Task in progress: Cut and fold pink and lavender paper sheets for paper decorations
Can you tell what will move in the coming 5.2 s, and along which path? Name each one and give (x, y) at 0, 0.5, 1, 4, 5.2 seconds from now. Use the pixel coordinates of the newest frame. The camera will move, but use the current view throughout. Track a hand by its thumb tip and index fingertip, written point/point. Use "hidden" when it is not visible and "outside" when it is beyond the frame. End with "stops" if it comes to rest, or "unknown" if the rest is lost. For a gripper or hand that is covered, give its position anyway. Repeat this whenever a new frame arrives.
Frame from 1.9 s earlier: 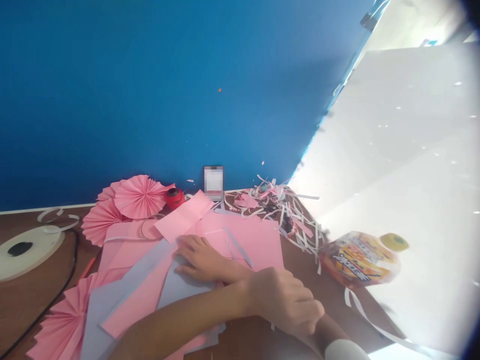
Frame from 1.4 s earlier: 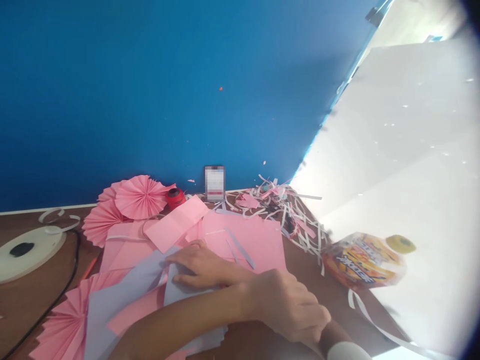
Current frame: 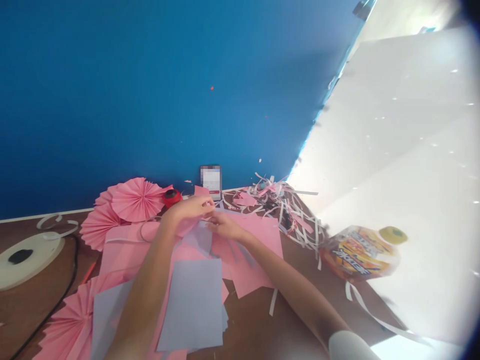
folded pink paper piece: hidden (198, 198) (200, 198) (198, 214) (197, 216)
right hand: (209, 227)/(202, 222) (223, 230)/(204, 225) (214, 225)/(205, 225) (254, 220)/(250, 216) unknown

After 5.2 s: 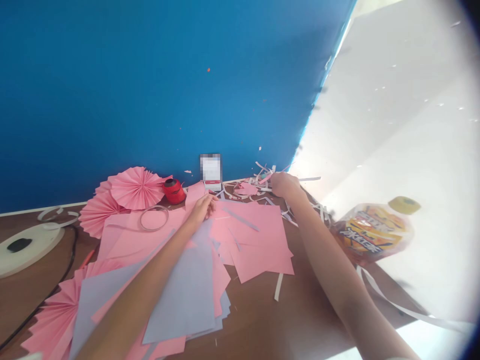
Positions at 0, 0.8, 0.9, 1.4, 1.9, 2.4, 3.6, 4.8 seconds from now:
small pink paper sheet: (253, 225) (254, 224) (254, 224) (256, 203) (257, 190) (264, 184) (266, 186) (274, 185)
large pink paper sheet: (257, 261) (257, 261) (257, 261) (257, 261) (257, 261) (258, 240) stops
thin lavender paper strips: (241, 218) (241, 218) (241, 218) (254, 204) (250, 210) (250, 210) (250, 210) (234, 198)
left hand: (212, 196)/(217, 200) (226, 211)/(227, 208) (225, 210)/(226, 206) (217, 203)/(215, 199) (222, 206)/(223, 196) (235, 220)/(242, 209) (231, 217)/(240, 210) (218, 205)/(220, 202)

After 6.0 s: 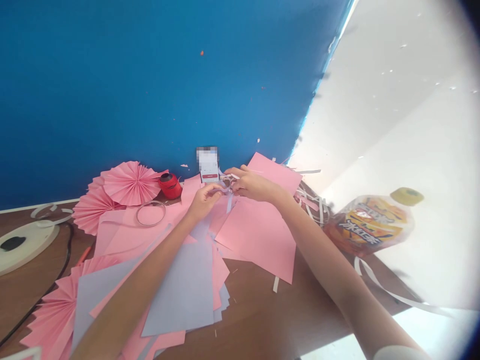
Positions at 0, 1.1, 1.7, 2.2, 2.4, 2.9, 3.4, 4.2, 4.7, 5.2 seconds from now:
large pink paper sheet: (257, 236) (252, 224) (274, 251) (267, 234) (265, 234) (265, 233) (251, 227) stops
thin lavender paper strips: (228, 194) (241, 167) (251, 163) (251, 177) stops
white double-sided tape roll: hidden hidden hidden (274, 167) (275, 164) (260, 188) (262, 192) (269, 188) (244, 206) (248, 201)
lavender paper sheet: (184, 286) (184, 286) (186, 304) (187, 302) (187, 302) (184, 295) (183, 286) stops
left hand: (222, 192)/(224, 191) (231, 213)/(232, 197) (255, 241)/(257, 230) (248, 231)/(248, 224) (244, 223)/(246, 218) (228, 206)/(224, 194) (235, 219)/(238, 216) (239, 218)/(238, 216) (238, 216)/(236, 191) (231, 208)/(233, 203)
right hand: (237, 192)/(240, 199) (250, 174)/(247, 178) (269, 172)/(265, 174) (283, 166)/(277, 147) (283, 159)/(278, 147) (264, 177)/(257, 180) (267, 186)/(260, 185) (265, 181)/(269, 185) (238, 197)/(237, 201) (240, 192)/(241, 194)

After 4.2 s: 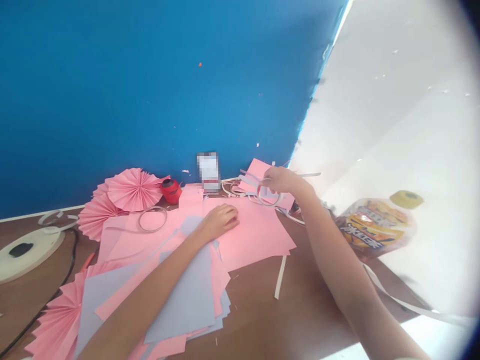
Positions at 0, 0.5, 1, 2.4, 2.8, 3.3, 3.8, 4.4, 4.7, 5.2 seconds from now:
large pink paper sheet: (253, 234) (253, 235) (253, 235) (253, 235) (253, 235) (253, 235) (250, 246) (250, 241) stops
white double-sided tape roll: (269, 193) (244, 211) (248, 206) (225, 204) (224, 203) (225, 204) (232, 211) (241, 207) (241, 197) (250, 193)
left hand: (239, 223)/(239, 221) (238, 221)/(236, 197) (231, 214)/(233, 208) (230, 207)/(222, 203) (230, 208)/(220, 204) (231, 210)/(223, 204) (223, 201)/(219, 205) (221, 198)/(217, 195) (225, 200)/(226, 198) (237, 217)/(229, 216)
right hand: (264, 186)/(269, 189) (238, 202)/(238, 207) (240, 198)/(242, 199) (272, 213)/(258, 204) (288, 200)/(282, 191) (280, 201)/(275, 194) (228, 224)/(230, 206) (247, 204)/(237, 204) (248, 190)/(240, 191) (253, 184)/(247, 188)

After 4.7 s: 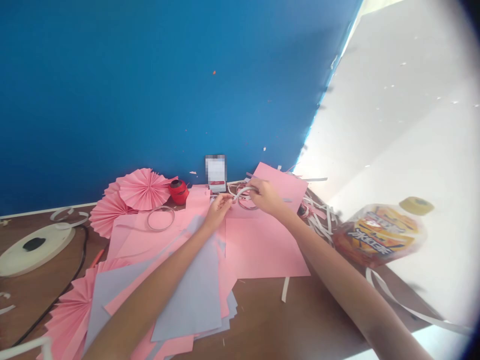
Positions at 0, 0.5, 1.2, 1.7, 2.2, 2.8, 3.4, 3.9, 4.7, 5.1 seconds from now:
white double-sided tape roll: (247, 198) (257, 195) (259, 198) (253, 198) (257, 194) (278, 200) (277, 190) (275, 181) (282, 197) (282, 199)
left hand: (232, 201)/(233, 199) (243, 217)/(235, 216) (241, 211)/(238, 205) (237, 203)/(238, 208) (230, 201)/(225, 208) (224, 212)/(217, 216) (229, 202)/(229, 202) (242, 202)/(246, 196) (231, 210)/(230, 208) (228, 210)/(227, 202)
right hand: (255, 191)/(247, 192) (260, 186)/(254, 189) (261, 191)/(254, 193) (258, 190)/(249, 193) (256, 196)/(249, 189) (267, 197)/(273, 199) (274, 187)/(277, 190) (268, 182)/(264, 184) (280, 197)/(279, 199) (282, 199)/(279, 201)

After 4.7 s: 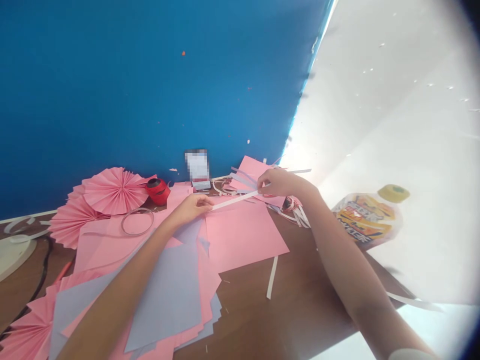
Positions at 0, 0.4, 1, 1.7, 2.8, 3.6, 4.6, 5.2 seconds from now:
white double-sided tape roll: (266, 192) (267, 193) (266, 195) (266, 196) (269, 200) (272, 202) hidden hidden
left hand: (214, 208)/(214, 206) (211, 208)/(211, 200) (204, 210)/(205, 202) (205, 210)/(205, 203) (206, 212)/(207, 211) stops
right hand: (264, 191)/(263, 194) (266, 194)/(264, 196) (263, 196)/(262, 197) (265, 197)/(263, 196) (266, 199)/(264, 197) (272, 204)/(270, 201) stops

